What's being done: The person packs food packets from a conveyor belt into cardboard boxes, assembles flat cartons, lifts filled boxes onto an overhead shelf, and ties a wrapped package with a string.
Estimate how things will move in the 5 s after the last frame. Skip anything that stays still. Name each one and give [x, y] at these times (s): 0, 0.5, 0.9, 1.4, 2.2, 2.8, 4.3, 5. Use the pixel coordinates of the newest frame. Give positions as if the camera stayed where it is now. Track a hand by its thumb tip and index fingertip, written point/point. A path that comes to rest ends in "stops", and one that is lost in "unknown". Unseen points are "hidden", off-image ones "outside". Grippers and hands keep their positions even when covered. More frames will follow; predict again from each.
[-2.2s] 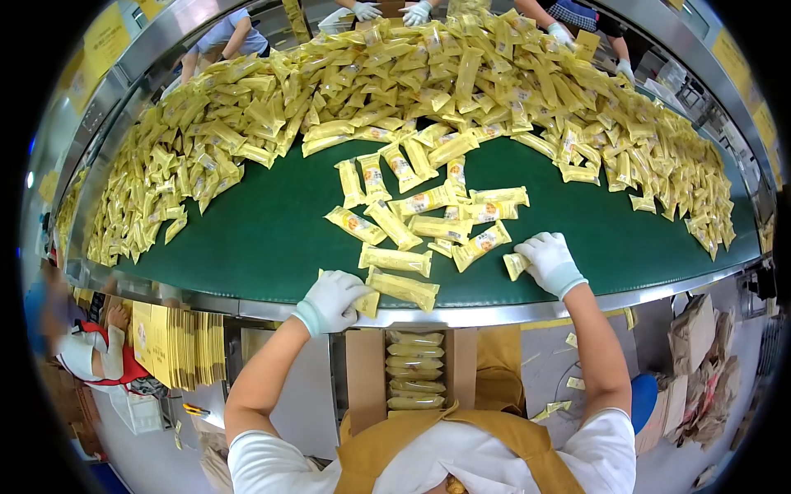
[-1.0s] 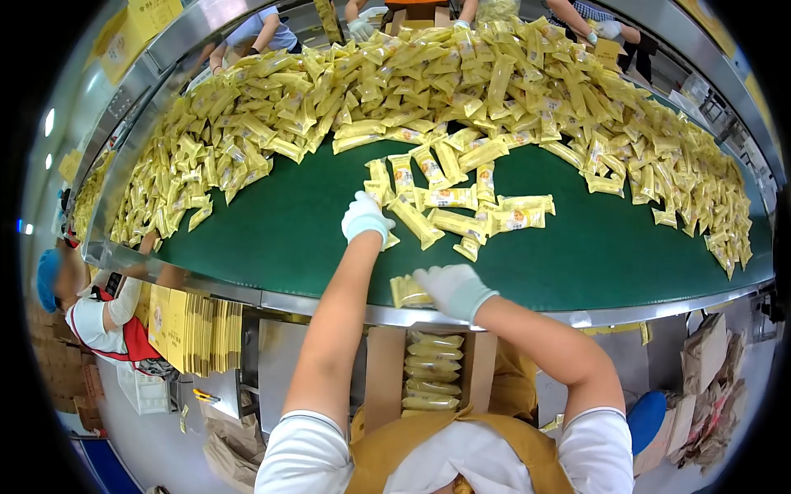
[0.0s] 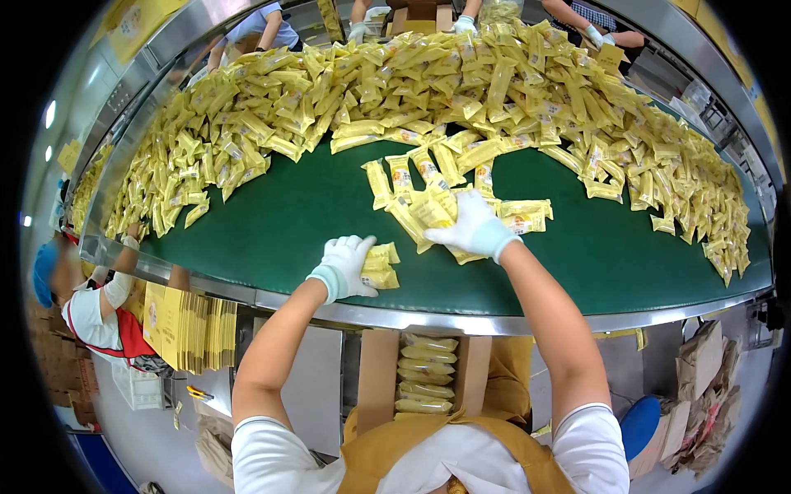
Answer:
bunch of yellow snack packets: [376, 266] [413, 255] [413, 271] [403, 269] [448, 380] [447, 365] [431, 353] [431, 353]
bunch of yellow snack packets: [442, 217] [477, 267] [480, 275] [466, 263] [435, 355] [412, 412] [424, 397] [424, 397]
small bunch of yellow snack packets: hidden hidden hidden hidden hidden hidden [527, 205] [454, 253]
small bunch of yellow snack packets: hidden hidden hidden hidden hidden hidden [507, 261] [532, 282]
left hand: [374, 292]/[371, 236] [383, 276]/[409, 241] [392, 299]/[405, 256] [405, 300]/[391, 233] [438, 398]/[457, 338] [434, 370]/[452, 338] [521, 223]/[521, 204] [444, 271]/[446, 229]
right hand: [430, 242]/[456, 209] [477, 297]/[485, 254] [479, 304]/[490, 260] [466, 295]/[483, 232] [414, 419]/[404, 387] [419, 432]/[421, 394] [516, 271]/[525, 257] [535, 303]/[551, 268]

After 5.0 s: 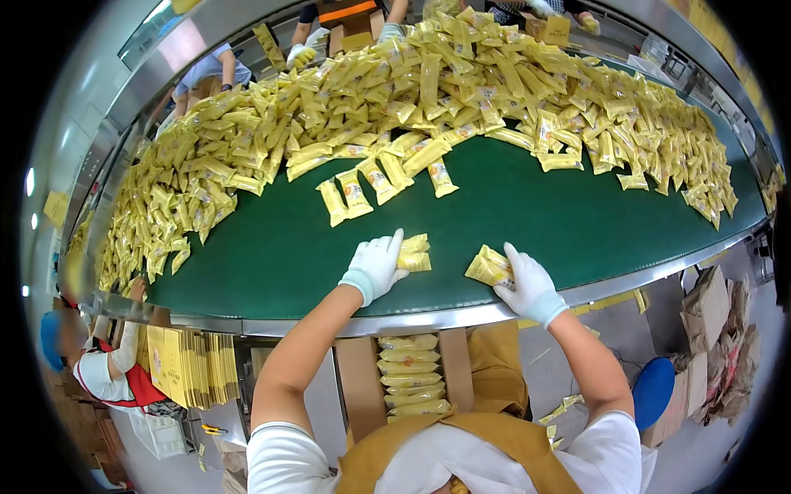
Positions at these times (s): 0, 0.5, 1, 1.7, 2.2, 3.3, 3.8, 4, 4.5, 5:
small bunch of yellow snack packets: [410, 253] [408, 338] [416, 379] hidden hidden hidden hidden hidden hidden hidden
small bunch of yellow snack packets: [491, 267] [395, 409] [424, 416] hidden hidden hidden hidden hidden hidden hidden
open cardboard box: [407, 380] [407, 380] [407, 380] [416, 356] [419, 376] [286, 100] hidden hidden hidden hidden
left hand: [404, 273]/[398, 232] [404, 369]/[396, 309] [422, 405]/[424, 370] [430, 418]/[423, 373] [380, 390]/[377, 378] [216, 194]/[181, 161] unknown
right hand: [498, 287]/[507, 249] [411, 415]/[403, 406] [444, 423]/[438, 419] [421, 330]/[430, 318] [425, 373]/[426, 374] [458, 82]/[442, 54] unknown

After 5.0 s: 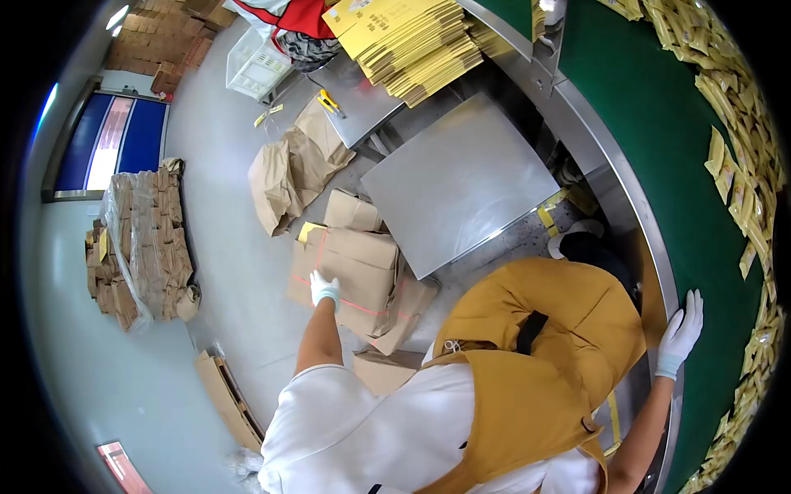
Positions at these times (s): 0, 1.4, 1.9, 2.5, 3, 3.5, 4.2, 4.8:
brown paper-wrapped package: [346, 275] [340, 273] [698, 331] [671, 331] [615, 321] [648, 361] [654, 348] [650, 349]
red plastic string: [344, 300] [350, 333] hidden [706, 333] [612, 331] [640, 373] [629, 367] [624, 376]
red plastic string: hidden hidden hidden [677, 275] [609, 301] [650, 345] [654, 340] [650, 346]
left hand: [337, 278]/[313, 271] [262, 245]/[278, 257] [633, 357]/[665, 317] [605, 271]/[618, 250] [525, 252]/[536, 243] [631, 367]/[654, 372] [624, 362]/[635, 364] [627, 368]/[627, 367]
right hand: [684, 311]/[693, 292] [656, 337]/[663, 325] [649, 407]/[604, 374] [659, 439]/[674, 424] [658, 434]/[672, 431] [633, 394]/[660, 392] [629, 377]/[635, 379] [621, 393]/[627, 383]

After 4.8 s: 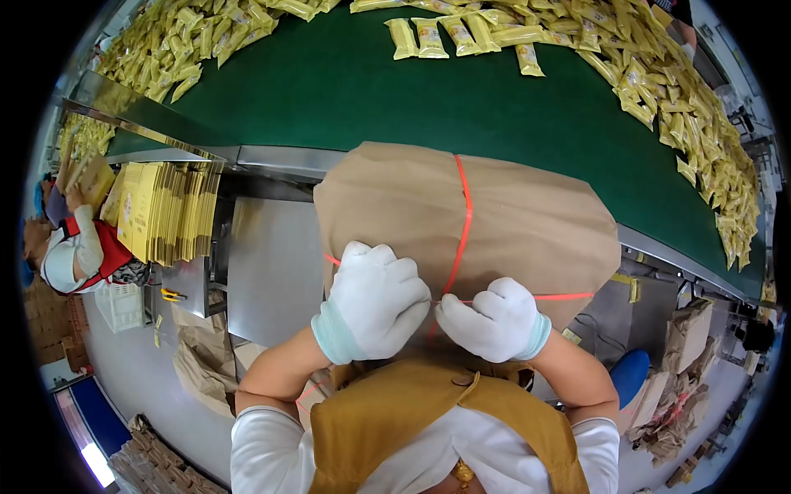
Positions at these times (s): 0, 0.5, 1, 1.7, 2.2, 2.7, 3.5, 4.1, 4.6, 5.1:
brown paper-wrapped package: [462, 249] [461, 248] [464, 251] [453, 247] [457, 248] [459, 252] [456, 266] stops
red plastic string: [452, 300] [545, 355] [315, 248] [317, 281] [318, 295] [617, 369] hidden hidden hidden hidden
red plastic string: [461, 247] [461, 248] [462, 251] [439, 246] [450, 250] [456, 255] [449, 284] [454, 275] stops
left hand: [417, 304]/[415, 304] [347, 335]/[337, 344] [378, 329]/[390, 331] [333, 196]/[349, 186] [359, 188]/[375, 181] [346, 193]/[361, 185] [342, 299]/[361, 296] [394, 313]/[400, 310] [444, 318]/[437, 313] [436, 303]/[430, 310]
right hand: [459, 317]/[446, 308] [538, 348]/[549, 345] [537, 408]/[544, 409] [559, 234]/[557, 231] [562, 249]/[558, 247] [632, 401]/[626, 407] [476, 325]/[447, 310] [465, 306]/[468, 305] [464, 286]/[463, 286] [465, 293]/[474, 296]

